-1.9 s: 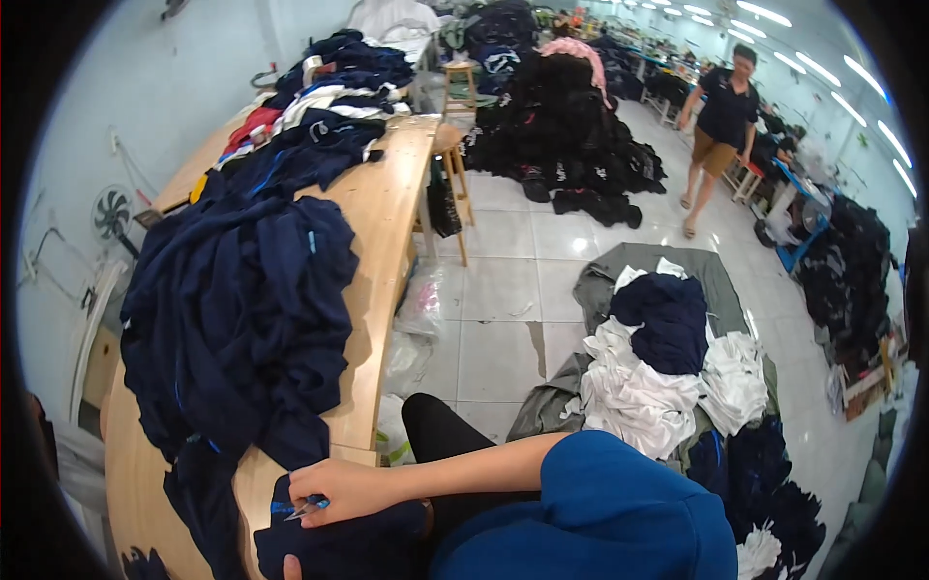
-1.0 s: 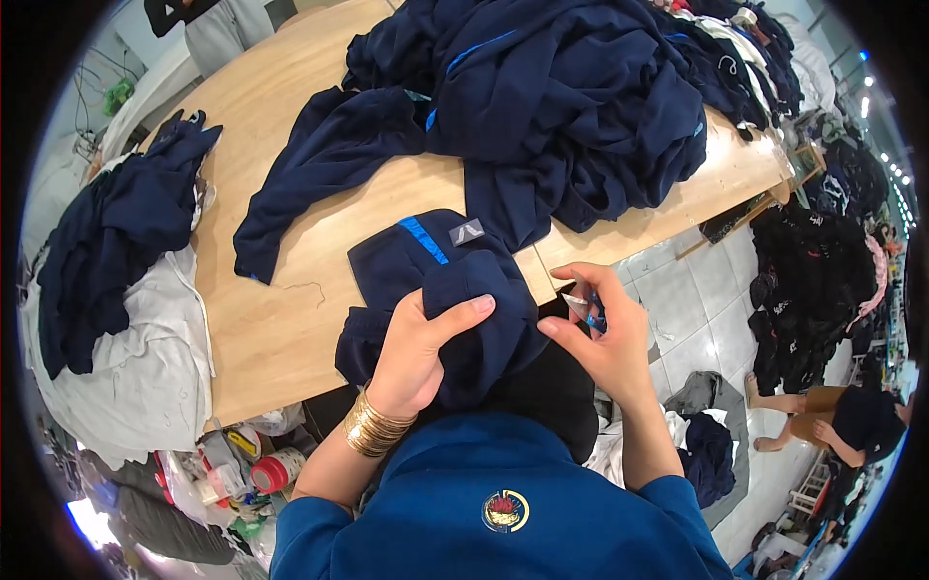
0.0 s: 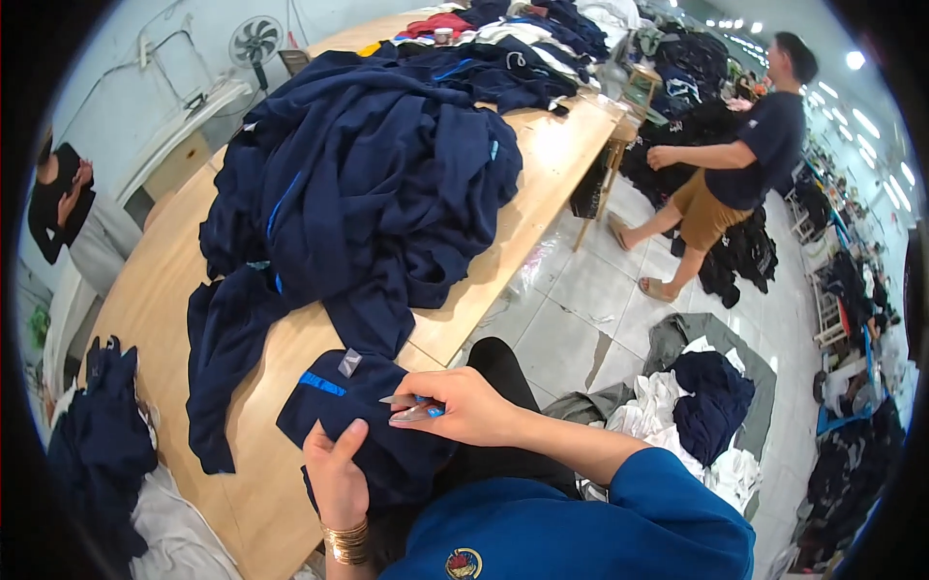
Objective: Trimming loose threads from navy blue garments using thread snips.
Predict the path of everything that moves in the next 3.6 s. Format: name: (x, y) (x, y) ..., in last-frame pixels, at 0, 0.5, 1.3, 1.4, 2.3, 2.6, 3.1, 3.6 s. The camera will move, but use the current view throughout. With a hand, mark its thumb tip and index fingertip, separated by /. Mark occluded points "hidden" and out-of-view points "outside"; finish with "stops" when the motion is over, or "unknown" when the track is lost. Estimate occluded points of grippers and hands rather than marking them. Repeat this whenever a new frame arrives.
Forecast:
blue-handled thread snips: (412, 407) (436, 389) (424, 397) (423, 397) (394, 412) (389, 369) (417, 258) (449, 256)
navy pants with blue stripe: (370, 428) (339, 418) hidden hidden (342, 409) (367, 425) (355, 407) (361, 411)
left hand: (361, 426)/(354, 402) (373, 403)/(372, 385) unknown
right hand: (397, 422)/(401, 402) (421, 407)/(425, 376) (418, 413)/(422, 386) (417, 414)/(421, 387) (360, 429)/(357, 376) (374, 388)/(367, 353) (399, 310)/(394, 296) (430, 299)/(423, 291)

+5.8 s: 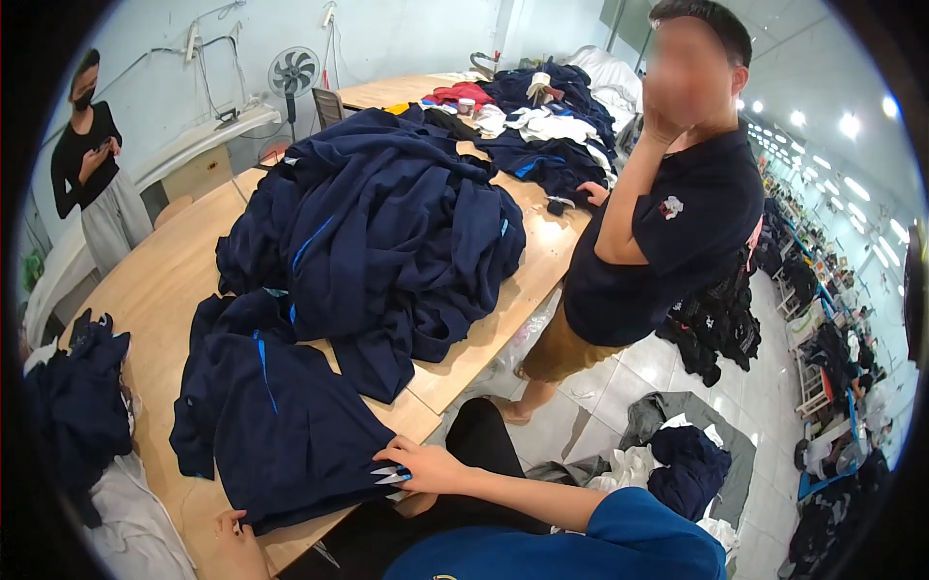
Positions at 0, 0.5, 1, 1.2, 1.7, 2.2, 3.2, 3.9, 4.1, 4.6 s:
blue-handled thread snips: (395, 474) (398, 492) (409, 476) (426, 464) (433, 460) (431, 458) (388, 411) (398, 440) (413, 449) (418, 469)
navy pants with blue stripe: (287, 428) (288, 431) (277, 437) (273, 446) (276, 444) (276, 443) hidden (75, 403) stops
navy pants with blue stripe: (232, 313) (232, 313) (232, 313) (232, 313) (232, 313) (232, 313) (232, 313) (232, 313) (205, 371) (219, 370)
left hand: (247, 530)/(241, 517) (259, 537)/(248, 519) (360, 523)/(330, 485) (359, 512)/(328, 480) stops
right hand: (394, 484)/(375, 458) (399, 502)/(378, 470) (404, 480)/(392, 465) (413, 471)/(402, 457) (419, 466)/(412, 455) (416, 463)/(409, 453) (366, 411)/(369, 415) (387, 448)/(385, 441) (402, 459)/(395, 448) (417, 475)/(408, 462)

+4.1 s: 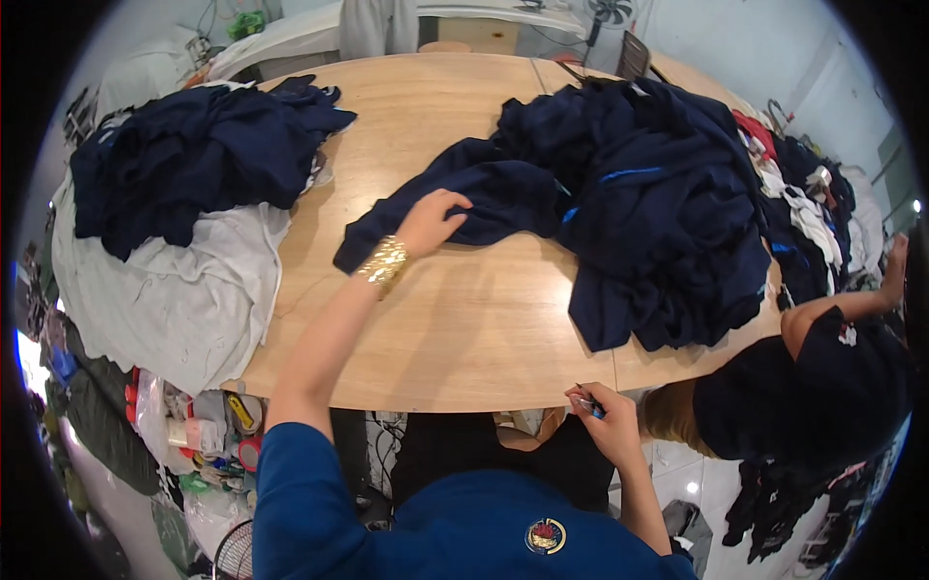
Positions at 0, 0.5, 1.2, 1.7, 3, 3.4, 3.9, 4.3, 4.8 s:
blue-handled thread snips: (591, 405) (572, 420) (560, 415) (577, 428) (558, 428) (554, 428) (548, 426) (551, 417) (562, 408)
navy pants with blue stripe: (462, 196) (464, 202) (488, 208) (494, 224) (475, 260) (481, 269) (483, 272) (479, 276) (489, 277)
left hand: (465, 217)/(468, 207) (515, 209)/(503, 194) (538, 235)/(528, 210) (513, 263)/(507, 249) (457, 329)/(452, 294) (452, 339)/(455, 318) (438, 351)/(446, 323) (426, 373)/(438, 333) (423, 366)/(445, 322)
right hand: (575, 404)/(577, 392) (567, 425)/(569, 409) (558, 421)/(559, 409) (573, 436)/(574, 424) (557, 434)/(559, 423) (552, 435)/(553, 423) (548, 434)/(549, 422) (550, 423)/(550, 413) (560, 413)/(557, 403)

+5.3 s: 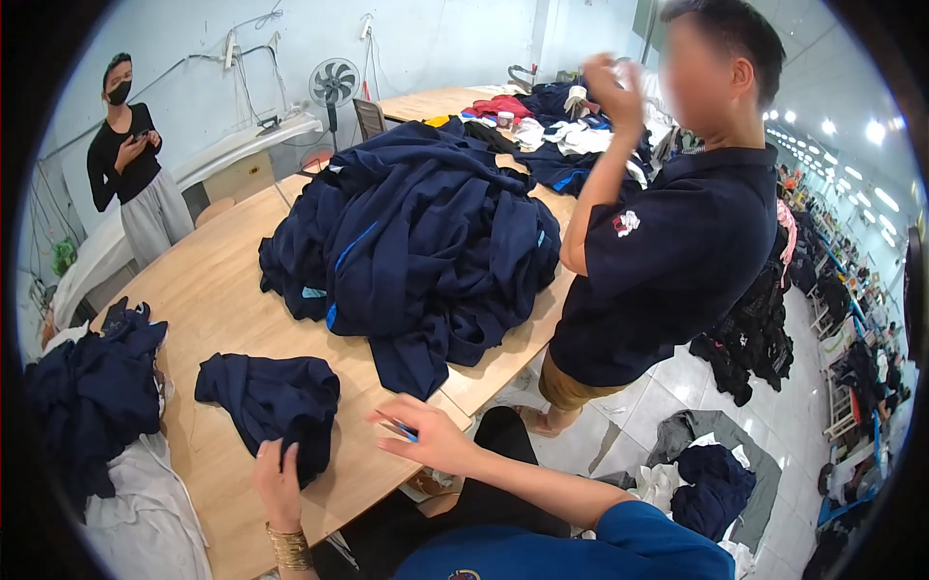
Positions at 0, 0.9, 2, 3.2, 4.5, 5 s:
blue-handled thread snips: (399, 429) (426, 379) (426, 386) (509, 332) (506, 355) (471, 403)
navy pants with blue stripe: (279, 406) (358, 456) (370, 449) (356, 429) (376, 447) (373, 444)
left hand: (297, 452)/(290, 443) (272, 433)/(281, 428) (342, 447)/(339, 449) (238, 423)/(255, 416) (251, 456)/(262, 449) (417, 456)/(421, 429)
right hand: (381, 446)/(371, 423) (406, 406)/(406, 394) (408, 411)/(398, 393) (485, 350)/(488, 350) (481, 382)/(483, 376) (450, 426)/(448, 424)

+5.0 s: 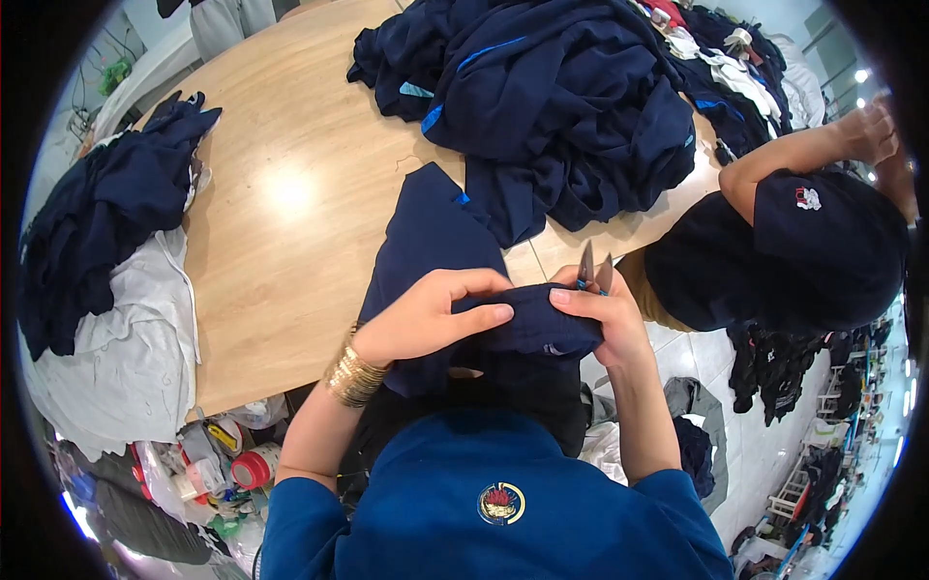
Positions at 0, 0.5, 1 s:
blue-handled thread snips: (594, 277) (605, 331) (548, 359)
left hand: (504, 317)/(515, 282) (523, 329)/(527, 319) (522, 339)/(525, 333)
right hand: (559, 294)/(553, 290) (557, 317)/(563, 304) (559, 347)/(549, 323)

